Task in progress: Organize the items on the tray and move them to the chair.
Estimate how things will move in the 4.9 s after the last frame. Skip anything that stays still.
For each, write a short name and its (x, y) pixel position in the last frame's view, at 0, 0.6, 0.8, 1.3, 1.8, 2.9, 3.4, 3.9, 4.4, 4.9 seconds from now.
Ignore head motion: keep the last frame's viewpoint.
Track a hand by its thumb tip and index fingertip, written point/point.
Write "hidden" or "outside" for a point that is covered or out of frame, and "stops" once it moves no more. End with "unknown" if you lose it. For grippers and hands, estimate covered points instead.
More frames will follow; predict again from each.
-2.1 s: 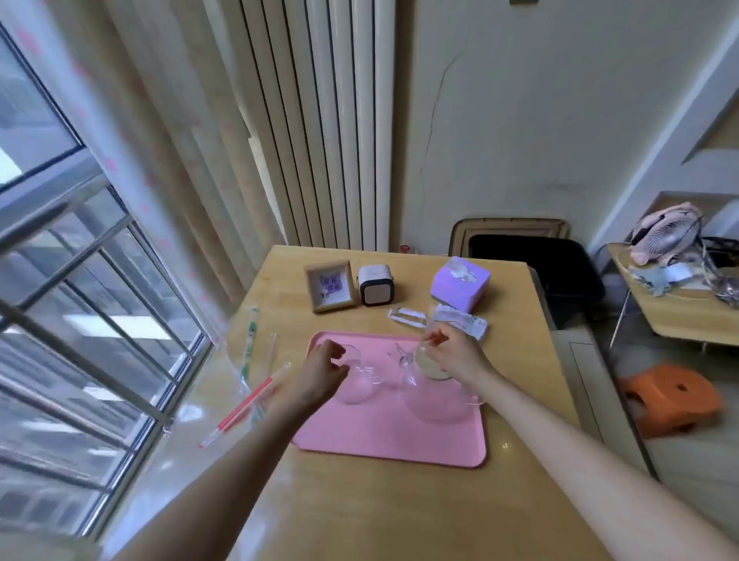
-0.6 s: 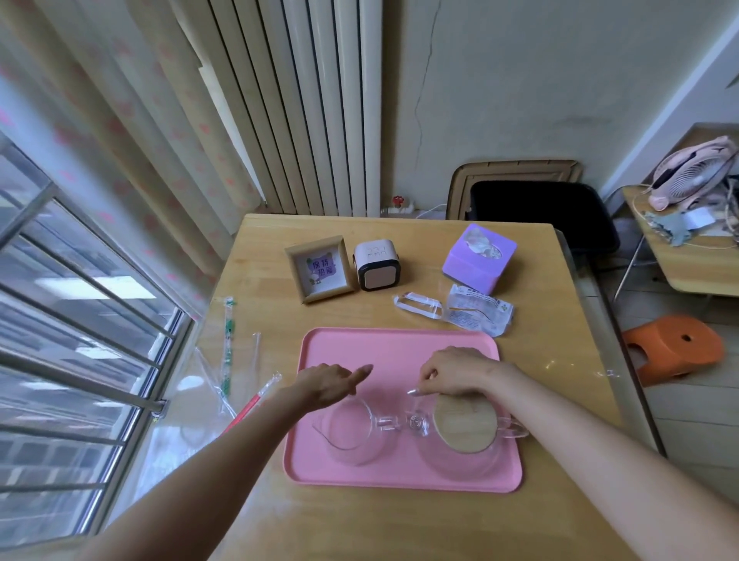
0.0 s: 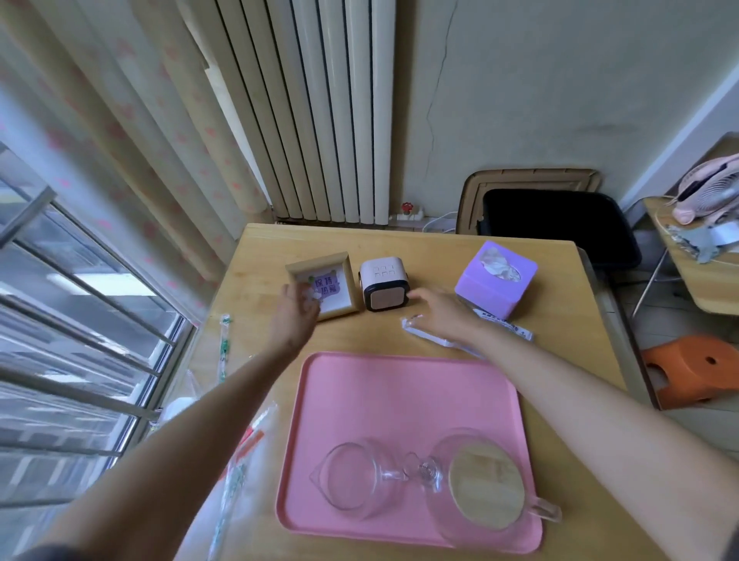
small wooden picture frame: (324, 286) (325, 293) (322, 297) (334, 375) (348, 399) (355, 423) stops
small white and black speaker: (383, 283) (379, 286) (382, 287) (399, 303) (390, 328) (335, 389) stops
purple tissue box: (495, 279) (495, 279) (495, 279) (495, 279) (495, 279) (495, 279) (495, 279) (485, 273) (440, 369) (438, 389)
left hand: (317, 300)/(307, 288) (296, 285)/(290, 271) (294, 298)/(292, 282) (299, 347)/(305, 349) (315, 370)/(314, 368) (342, 371)/(326, 334) (473, 283)/(451, 270) (464, 294)/(455, 278) (421, 370)/(404, 363) (416, 392)/(404, 380)
right hand: (404, 323)/(407, 296) (390, 303)/(383, 256) (388, 305)/(388, 262) (401, 323)/(409, 277) (392, 345)/(396, 298) (415, 328)/(427, 309) (517, 285)/(520, 295) (498, 278)/(505, 274) (464, 388)/(464, 350) (459, 406)/(461, 383)

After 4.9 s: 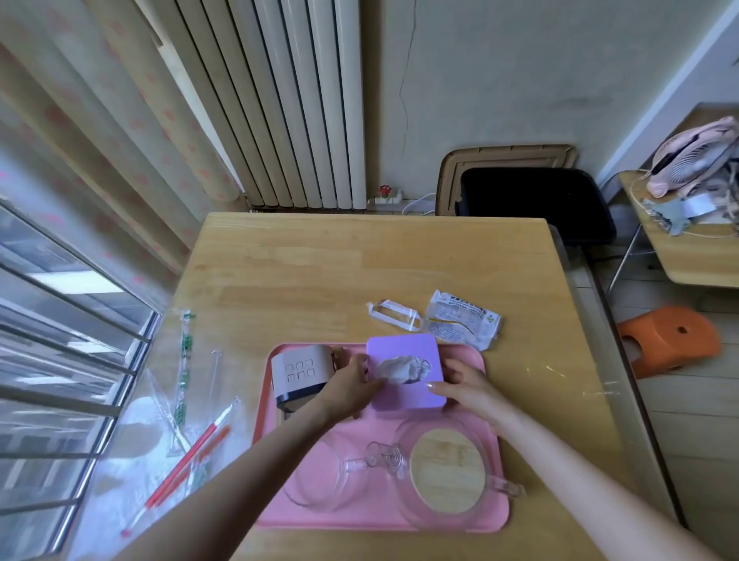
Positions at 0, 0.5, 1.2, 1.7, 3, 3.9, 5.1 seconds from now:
pink plastic tray: (376, 433) (376, 433) (379, 426) (388, 449) outside outside outside
left hand: (381, 378)/(369, 366) (240, 389)/(243, 375) (240, 453)/(244, 458) (253, 533)/(259, 526) outside outside outside
right hand: (426, 389)/(428, 365) (483, 412)/(486, 406) (490, 431)/(496, 426) (501, 418)/(504, 413) (356, 534)/(356, 537) outside outside

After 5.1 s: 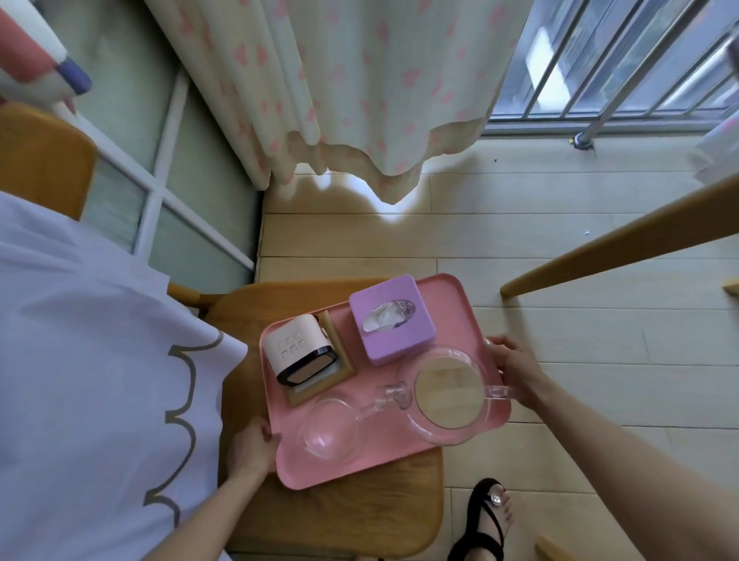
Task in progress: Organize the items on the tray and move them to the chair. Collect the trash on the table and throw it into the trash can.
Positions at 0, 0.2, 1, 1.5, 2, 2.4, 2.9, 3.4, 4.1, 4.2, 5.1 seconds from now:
pink plastic tray: (385, 379) (377, 378) (365, 367) (348, 363) (344, 376) (349, 412) stops
left hand: (278, 434)/(274, 435) (278, 438)/(273, 441) (272, 391)/(256, 369) (293, 477)/(279, 473) (354, 505)/(352, 513) (403, 547)/(399, 546) (475, 536)/(470, 538) (647, 289)/(667, 285) outside outside outside
right hand: (481, 343)/(483, 348) (499, 321)/(465, 328) (481, 376)/(483, 357) (464, 349)/(464, 333) (453, 303)/(454, 295) (434, 300)/(420, 298) (435, 321)/(430, 319) outside unknown

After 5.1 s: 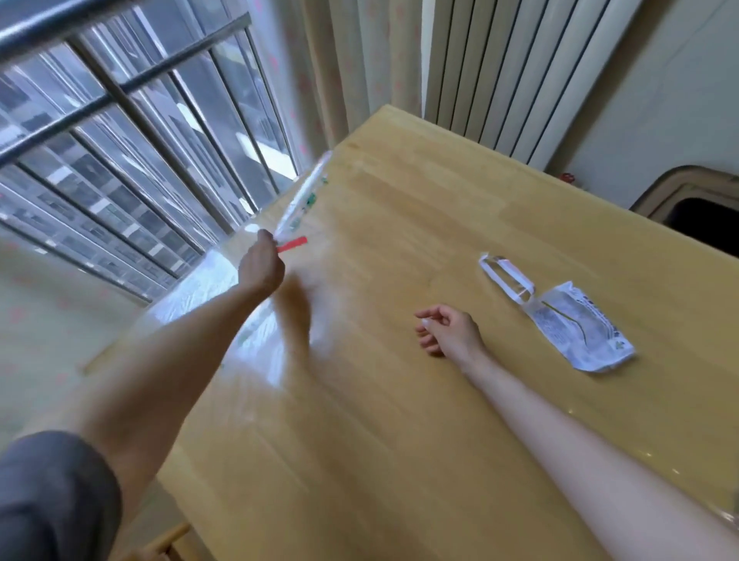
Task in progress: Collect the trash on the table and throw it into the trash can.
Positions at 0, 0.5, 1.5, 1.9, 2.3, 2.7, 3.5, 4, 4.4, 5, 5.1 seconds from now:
bunch of wrapped straws: (275, 243) (298, 246) (334, 327) (222, 439) outside outside outside outside outside outside outside
torn white plastic wrapper: (574, 325) (574, 325) (437, 334) (328, 482) outside outside outside outside outside outside outside
left hand: (264, 254)/(264, 243) (302, 254)/(290, 254) (339, 302)/(345, 322) (214, 408)/(228, 401) outside outside outside outside outside outside outside
right hand: (428, 321)/(417, 320) (456, 313)/(439, 307) (449, 337)/(428, 318) (359, 441)/(314, 434) outside outside outside outside outside outside outside

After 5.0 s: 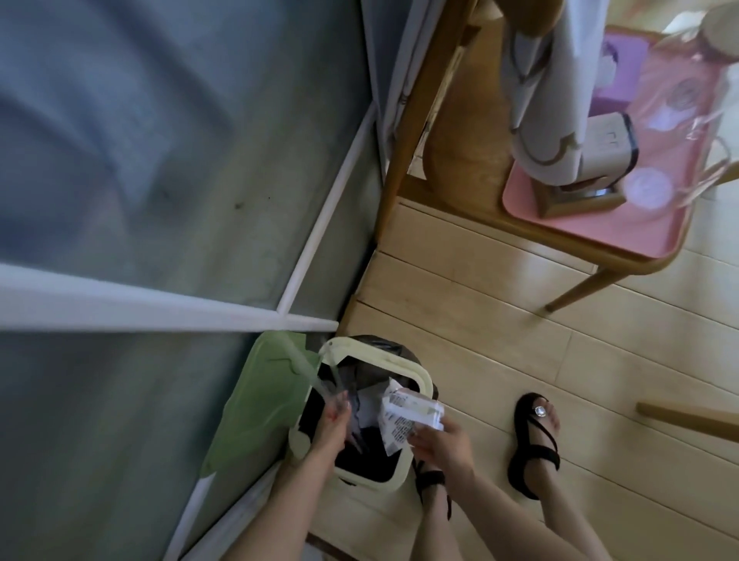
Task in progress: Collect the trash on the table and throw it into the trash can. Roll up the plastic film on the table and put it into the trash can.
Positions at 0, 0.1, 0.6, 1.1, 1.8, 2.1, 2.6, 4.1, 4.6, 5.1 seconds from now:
bunch of wrapped straws: (335, 399) (337, 407) (353, 398) (353, 398) hidden hidden hidden hidden hidden hidden
left hand: (350, 404)/(350, 397) (357, 421)/(346, 412) (353, 432)/(346, 427) (327, 428)/(331, 423) (411, 325)/(437, 320) outside unknown
right hand: (419, 441)/(417, 433) (416, 441)/(414, 433) (403, 440)/(404, 431) (375, 463)/(380, 449) (535, 339)/(521, 330) outside unknown

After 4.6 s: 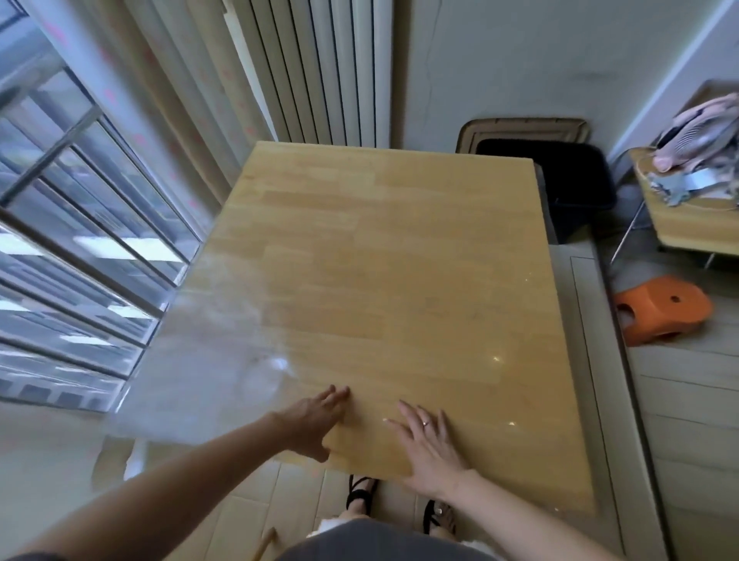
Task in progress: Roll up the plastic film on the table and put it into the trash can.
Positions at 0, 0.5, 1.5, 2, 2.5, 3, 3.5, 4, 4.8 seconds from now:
clear plastic table film: (369, 312) (374, 356) (372, 349) (374, 335) (374, 331) (377, 314) (377, 311) (378, 309) (377, 280)
left hand: (328, 449)/(345, 406) (338, 358)/(346, 329) (347, 323)/(335, 309) (328, 285)/(305, 275) (331, 329)/(334, 275) (333, 292)/(343, 265) (338, 281)/(338, 273) (335, 295)/(345, 244) (362, 267)/(370, 240)
right hand: (402, 474)/(388, 415) (408, 353)/(417, 354) (392, 341)/(401, 328) (417, 295)/(438, 282) (411, 343)/(408, 279) (404, 314)/(403, 260) (411, 287)/(398, 266) (404, 293)/(403, 263) (408, 258)/(399, 229)

